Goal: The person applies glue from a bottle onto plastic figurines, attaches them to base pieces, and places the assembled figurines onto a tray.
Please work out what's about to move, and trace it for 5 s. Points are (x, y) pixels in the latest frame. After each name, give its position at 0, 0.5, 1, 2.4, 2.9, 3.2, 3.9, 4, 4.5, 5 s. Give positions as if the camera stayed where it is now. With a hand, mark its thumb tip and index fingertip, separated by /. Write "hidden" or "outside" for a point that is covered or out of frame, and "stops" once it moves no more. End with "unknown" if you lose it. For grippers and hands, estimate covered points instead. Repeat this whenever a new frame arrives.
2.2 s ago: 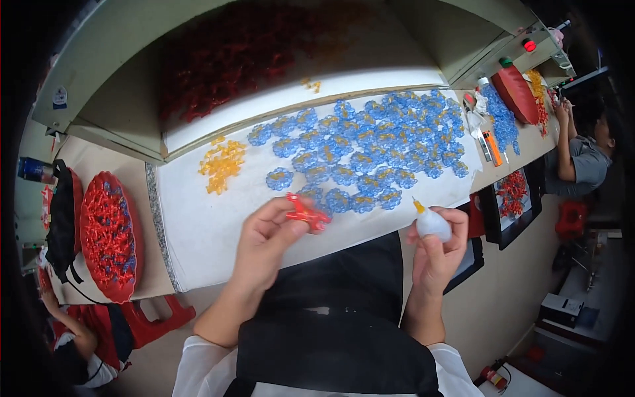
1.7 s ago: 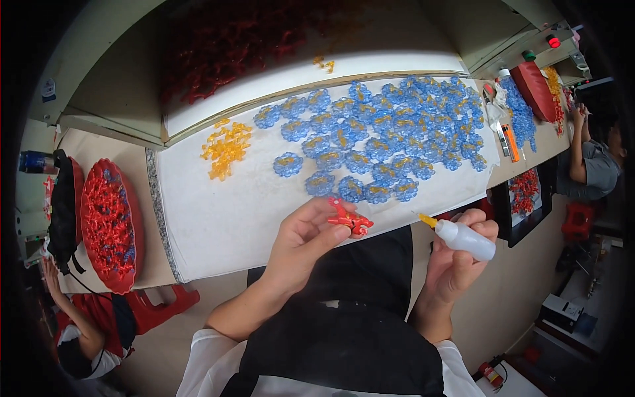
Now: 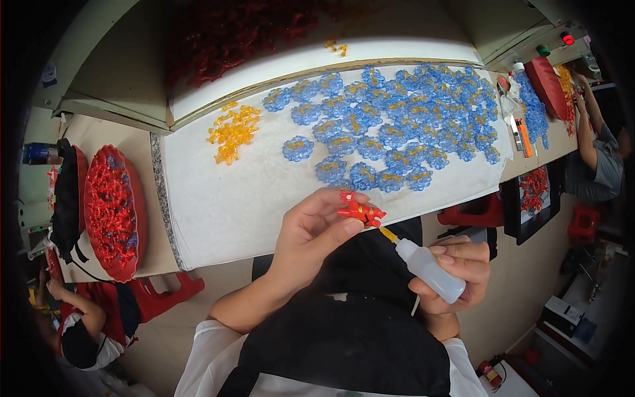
white glue bottle with yellow nozzle: (430, 270) (430, 272) (442, 278) (503, 177) (489, 199) (483, 217) (426, 261) (422, 265) (419, 266) (414, 274)
red plastic figurine: hidden hidden (362, 213) (319, 195) (320, 183) (324, 182) (341, 234) (343, 236) (346, 231) (352, 233)
blue plastic base piece: (492, 155) (492, 155) (492, 155) (492, 157) (480, 176) (477, 197) (378, 257) (373, 260) (369, 255) (366, 263)
right hand: (396, 294)/(442, 258) (392, 289)/(441, 260) (408, 300)/(455, 268) (498, 172)/(504, 161) (483, 192)/(487, 174) (485, 198)/(483, 186) (382, 254)/(388, 239) (378, 256)/(382, 244) (384, 253)/(378, 240) (383, 258)/(376, 248)

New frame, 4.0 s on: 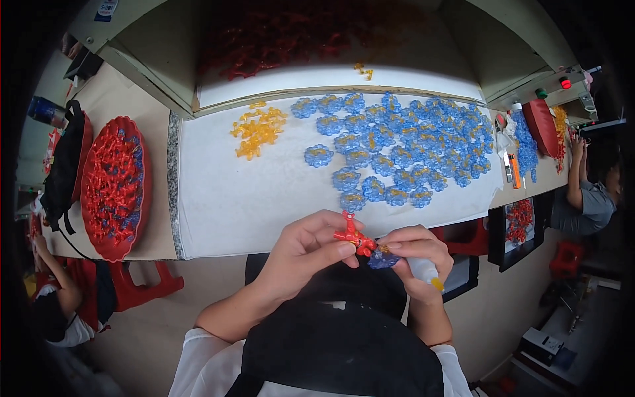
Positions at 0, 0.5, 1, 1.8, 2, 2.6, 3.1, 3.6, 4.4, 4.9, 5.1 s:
white glue bottle with yellow nozzle: (424, 269) (420, 269) (416, 277) (412, 280) (410, 284) (418, 283) (414, 290) (414, 281) (409, 274) (416, 268) (413, 267)
red plastic figurine: (354, 237) (357, 235) (362, 237) (367, 237) (370, 240) (373, 236) (375, 245) (370, 234) (370, 230) (380, 225) (377, 225)
blue plastic base piece: (383, 259) (379, 254) (375, 262) (373, 263) (374, 267) (381, 265) (378, 273) (380, 263) (376, 254) (385, 250) (383, 250)
left hand: (349, 246)/(357, 229) (350, 243)/(358, 227) (358, 242)/(365, 232) (363, 240)/(371, 233) (366, 243)/(373, 237) (368, 240)/(376, 233) (374, 247)/(381, 241) (370, 253)/(377, 232) (369, 248)/(376, 231) (376, 246)/(385, 227) (370, 247)/(380, 227)
right hand: (383, 259)/(389, 247) (388, 258)/(386, 244) (386, 263)/(384, 250) (393, 266)/(386, 250) (395, 268)/(387, 254) (396, 266)/(391, 252) (402, 276)/(392, 260) (391, 263)/(388, 249) (387, 257)/(386, 243) (395, 251)/(395, 240) (391, 251)/(391, 241)

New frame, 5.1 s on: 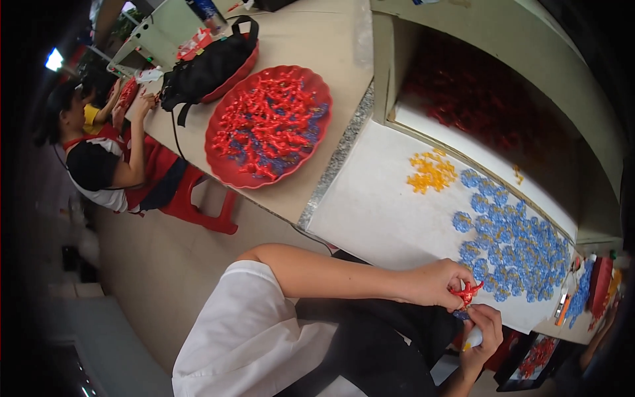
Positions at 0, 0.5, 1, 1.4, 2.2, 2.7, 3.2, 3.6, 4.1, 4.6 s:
white glue bottle with yellow nozzle: (473, 338) (458, 325) (494, 348) (541, 345) (591, 313) (538, 395) (465, 363) (444, 337) (411, 305) (422, 274)
red plastic figurine: (467, 294) (452, 277) (303, 170) (276, 158) (220, 134) (320, 149) (413, 191) (292, 99) stops
blue plastic base piece: (461, 315) (449, 298) (328, 174) (299, 162) (238, 137) (348, 156) (410, 201) (297, 110) stops
red scalloped tray full of figurines: (269, 126) (269, 126) (269, 126) (269, 126) (269, 126) (269, 126) (269, 126) (269, 126) (239, 110) (307, 187)
red scalloped tray with gold emblem: (600, 285) (600, 285) (600, 285) (600, 285) (604, 292) (582, 340) (434, 280) (388, 257) (347, 229) (351, 210)
left hand: (457, 307)/(470, 297) (440, 293)/(456, 279) (299, 180)/(300, 157) (225, 149)/(208, 120) (219, 152)/(220, 133) (334, 182)/(329, 142) (392, 221)/(413, 206) (226, 153)/(193, 141) (196, 162)/(200, 140) (169, 236)/(186, 172)
right hand: (466, 318)/(472, 311) (451, 305)/(455, 296) (493, 323)/(500, 316) (544, 325)/(552, 325) (591, 305)/(595, 304) (545, 383)/(551, 380) (462, 341)/(466, 343) (438, 317)/(442, 317) (408, 289)/(407, 284) (417, 258)/(428, 251)

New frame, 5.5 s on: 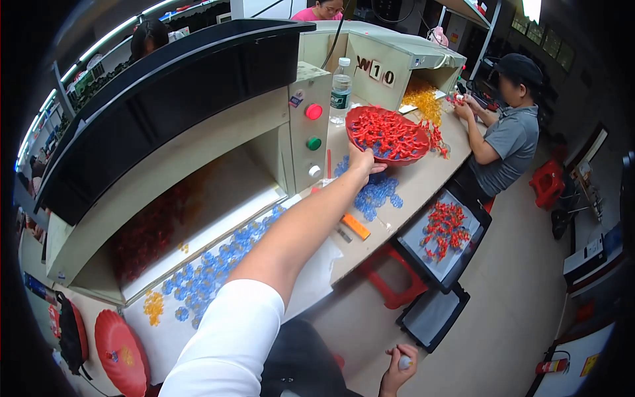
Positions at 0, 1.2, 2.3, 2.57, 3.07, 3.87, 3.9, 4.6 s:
white glue bottle with yellow nozzle: (405, 362) (300, 340) (256, 325) (259, 310) (235, 341) (220, 369) stops
red plastic figurine: hidden hidden hidden (154, 264) (194, 336) (197, 342) stops
red scalloped tray full of figurines: (387, 135) (361, 155) stops
left hand: (369, 150)/(362, 140) (150, 363)/(134, 349) (171, 237)/(170, 226) (158, 270)/(153, 262) (193, 341)/(196, 327) (197, 349)/(197, 334) stops
right hand: (396, 350)/(399, 348) (282, 331)/(280, 328) (255, 331)/(255, 313) (260, 316)/(254, 297) (229, 346)/(242, 328) (218, 388)/(219, 365) stops

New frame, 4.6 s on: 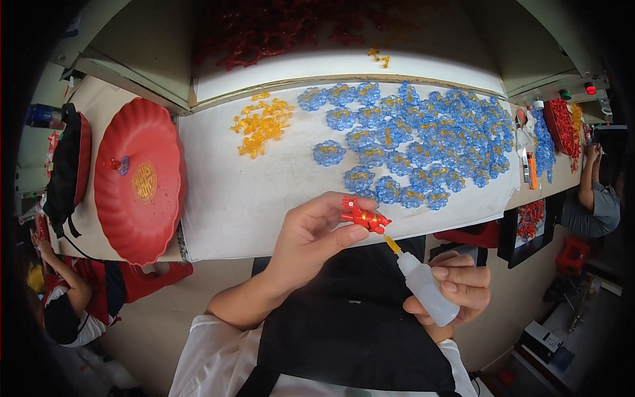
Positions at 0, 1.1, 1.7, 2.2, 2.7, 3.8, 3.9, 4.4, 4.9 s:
white glue bottle with yellow nozzle: (428, 288) (432, 291) (434, 294) (428, 284) (471, 240) (487, 235) (489, 243) (460, 262) (459, 280)
red plastic figurine: (365, 216) (366, 217) (365, 218) (365, 218) (306, 187) (366, 215) (376, 219) (397, 248) (401, 250)
blue plastic base piece: (481, 179) (481, 179) (481, 179) (481, 179) (481, 179) (484, 212) (486, 221) (426, 268) (422, 276)
left hand: (362, 233)/(368, 205) (362, 231)/(369, 207) (362, 231)/(368, 205) (361, 229)/(369, 206) (302, 199)/(307, 174) (371, 225)/(373, 199) (379, 228)/(380, 202) (394, 259)/(403, 242) (401, 260)/(409, 248)
right hand: (393, 312)/(441, 284) (396, 315)/(449, 291) (394, 316)/(451, 294) (392, 307)/(444, 283) (449, 241)/(482, 227) (479, 221)/(490, 213) (479, 227)/(489, 220) (421, 265)/(431, 253) (425, 272)/(427, 262)

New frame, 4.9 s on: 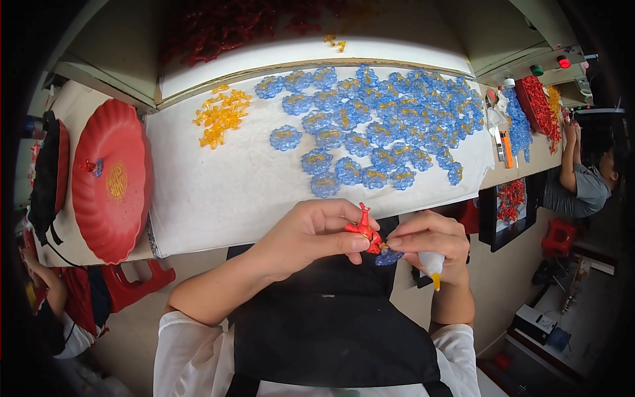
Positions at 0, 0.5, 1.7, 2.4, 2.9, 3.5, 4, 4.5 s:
white glue bottle with yellow nozzle: (432, 260) (427, 277) (418, 261) (424, 245) (414, 249) (428, 253) (453, 243) (448, 296)
red plastic figurine: (365, 231) (368, 240) (364, 223) (90, 152) (90, 156) (86, 163) stops
red plastic figurine: hidden hidden hidden hidden hidden hidden (343, 161) (369, 217)
blue plastic base piece: (388, 257) (381, 270) (378, 253) (97, 168) (95, 170) (98, 165) stops
left hand: (364, 241)/(374, 229) (366, 244)/(374, 239) (366, 247)/(376, 223) (96, 157)/(90, 143) (94, 156)/(87, 144) (305, 17)/(302, 9) (340, 164)/(347, 143) (363, 231)/(373, 205)
right hand: (394, 254)/(393, 242) (395, 271)/(388, 258) (392, 251)/(382, 240) (391, 232)/(399, 216) (382, 236)/(389, 221) (401, 247)/(418, 224) (437, 252)/(455, 226) (408, 311)/(458, 290)

